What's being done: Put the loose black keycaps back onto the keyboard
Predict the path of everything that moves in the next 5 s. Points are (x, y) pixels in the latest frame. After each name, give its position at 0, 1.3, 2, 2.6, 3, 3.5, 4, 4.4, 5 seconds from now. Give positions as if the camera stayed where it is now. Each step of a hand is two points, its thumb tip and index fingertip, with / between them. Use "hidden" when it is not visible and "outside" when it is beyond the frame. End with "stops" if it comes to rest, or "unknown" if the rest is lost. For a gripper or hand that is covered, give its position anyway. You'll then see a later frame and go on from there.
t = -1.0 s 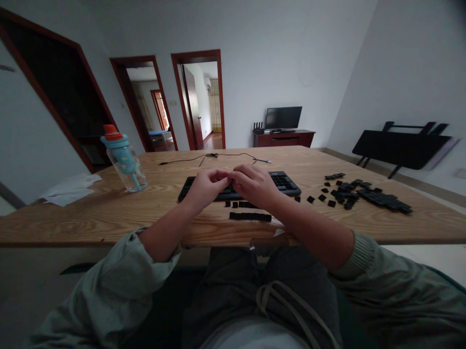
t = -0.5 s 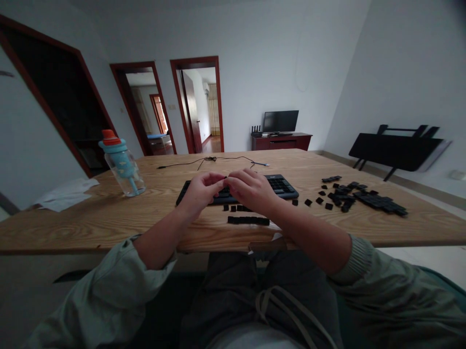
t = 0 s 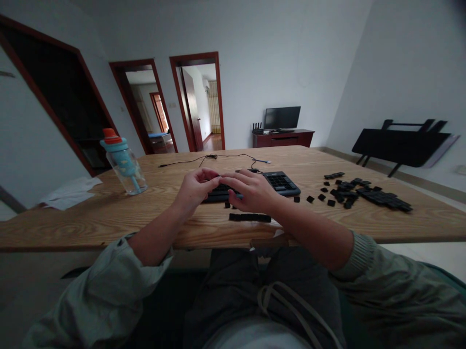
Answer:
black keycap: (324, 190) (324, 190) (324, 190) (324, 190) (324, 189) (325, 189) (325, 188) (315, 187) (277, 174)
left hand: (224, 180)/(218, 178) (191, 197)/(196, 196) (191, 200)/(196, 197) (189, 197)/(194, 190) (190, 200)/(197, 195) (174, 179)/(174, 177) (172, 184)/(172, 184) stops
right hand: (232, 193)/(216, 183) (235, 192)/(228, 186) (241, 182)/(237, 179) (245, 179)/(242, 179) (295, 163)/(290, 161) (319, 197)/(312, 194) (326, 191)/(327, 193) (318, 191)/(312, 191) (277, 175)/(275, 175)

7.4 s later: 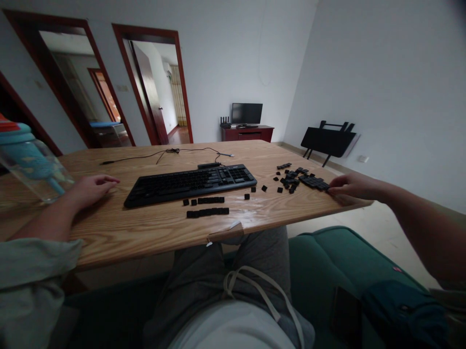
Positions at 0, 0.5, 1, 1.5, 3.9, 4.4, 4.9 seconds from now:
black keycap: hidden (259, 194) (242, 203) (239, 205) (183, 217) stops

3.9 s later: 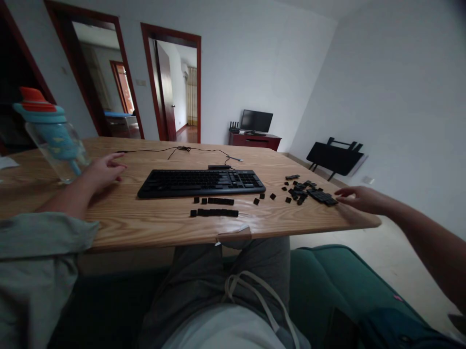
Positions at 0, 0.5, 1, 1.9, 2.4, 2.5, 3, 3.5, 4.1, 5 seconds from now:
black keycap: hidden hidden (329, 202) (260, 212) (258, 211) (258, 212) (258, 216) (218, 201) (212, 198) (198, 213)
left hand: (127, 169)/(123, 154) (126, 169)/(126, 161) (122, 171)/(122, 163) (128, 172)/(128, 167) (128, 174)/(127, 169) (128, 174)/(127, 170) (129, 175)/(128, 171) (190, 199)/(192, 195) (198, 216)/(201, 217) (191, 217)/(194, 218)
right hand: (336, 198)/(335, 199) (331, 204)/(327, 201) (328, 203)/(324, 201) (269, 209)/(256, 211) (260, 215)/(255, 212) (263, 215)/(255, 212) (264, 220)/(257, 217) (219, 206)/(220, 205) (213, 201)/(213, 200) (202, 213)/(200, 214)

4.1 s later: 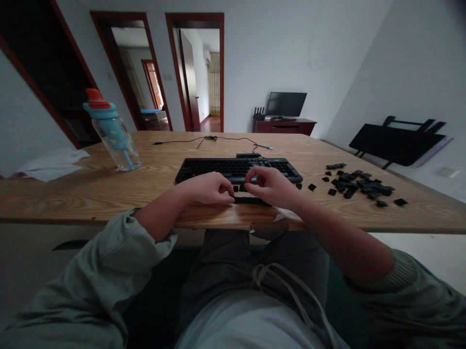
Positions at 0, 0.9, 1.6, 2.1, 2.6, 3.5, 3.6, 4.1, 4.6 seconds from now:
black keycap: (245, 184) (230, 198) (226, 199) stops
left hand: (231, 201)/(234, 203) (224, 203)/(226, 203) (220, 203)/(220, 204) (221, 198)/(223, 194) (164, 155)/(163, 154) (166, 162)/(162, 161) stops
right hand: (247, 187)/(246, 186) (235, 199)/(232, 200) (235, 200)/(232, 202) (266, 182)/(262, 180) unknown

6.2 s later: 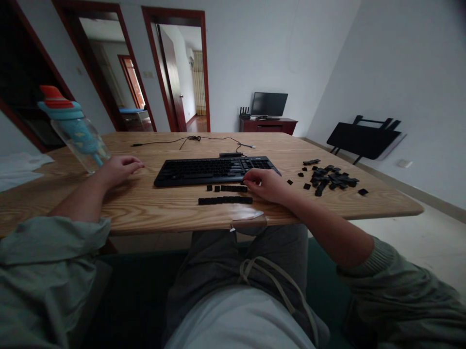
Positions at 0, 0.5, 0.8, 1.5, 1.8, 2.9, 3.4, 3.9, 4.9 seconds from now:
black keycap: (244, 182) (243, 187) (248, 190) (248, 187) (253, 187) (250, 194) (250, 193) (256, 190) (255, 191)
right hand: (247, 183)/(244, 183) (246, 187)/(244, 186) (252, 187)/(249, 186) (252, 189)/(251, 187) (255, 185)/(254, 185) (255, 191)/(247, 191) (251, 193)/(247, 195) (250, 180)/(248, 183) (258, 184)/(253, 183)

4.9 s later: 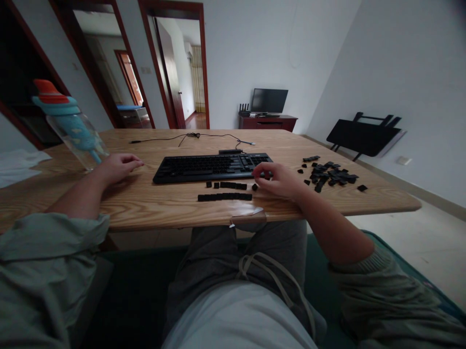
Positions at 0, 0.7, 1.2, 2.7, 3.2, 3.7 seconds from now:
black keycap: (362, 187) (362, 187) (362, 187) (281, 192) (296, 191) (300, 192)
right hand: (258, 181)/(253, 179) (258, 189)/(250, 183) (370, 179)/(373, 182) (287, 195)/(278, 191) (299, 195)/(293, 193) (353, 179)/(352, 179)

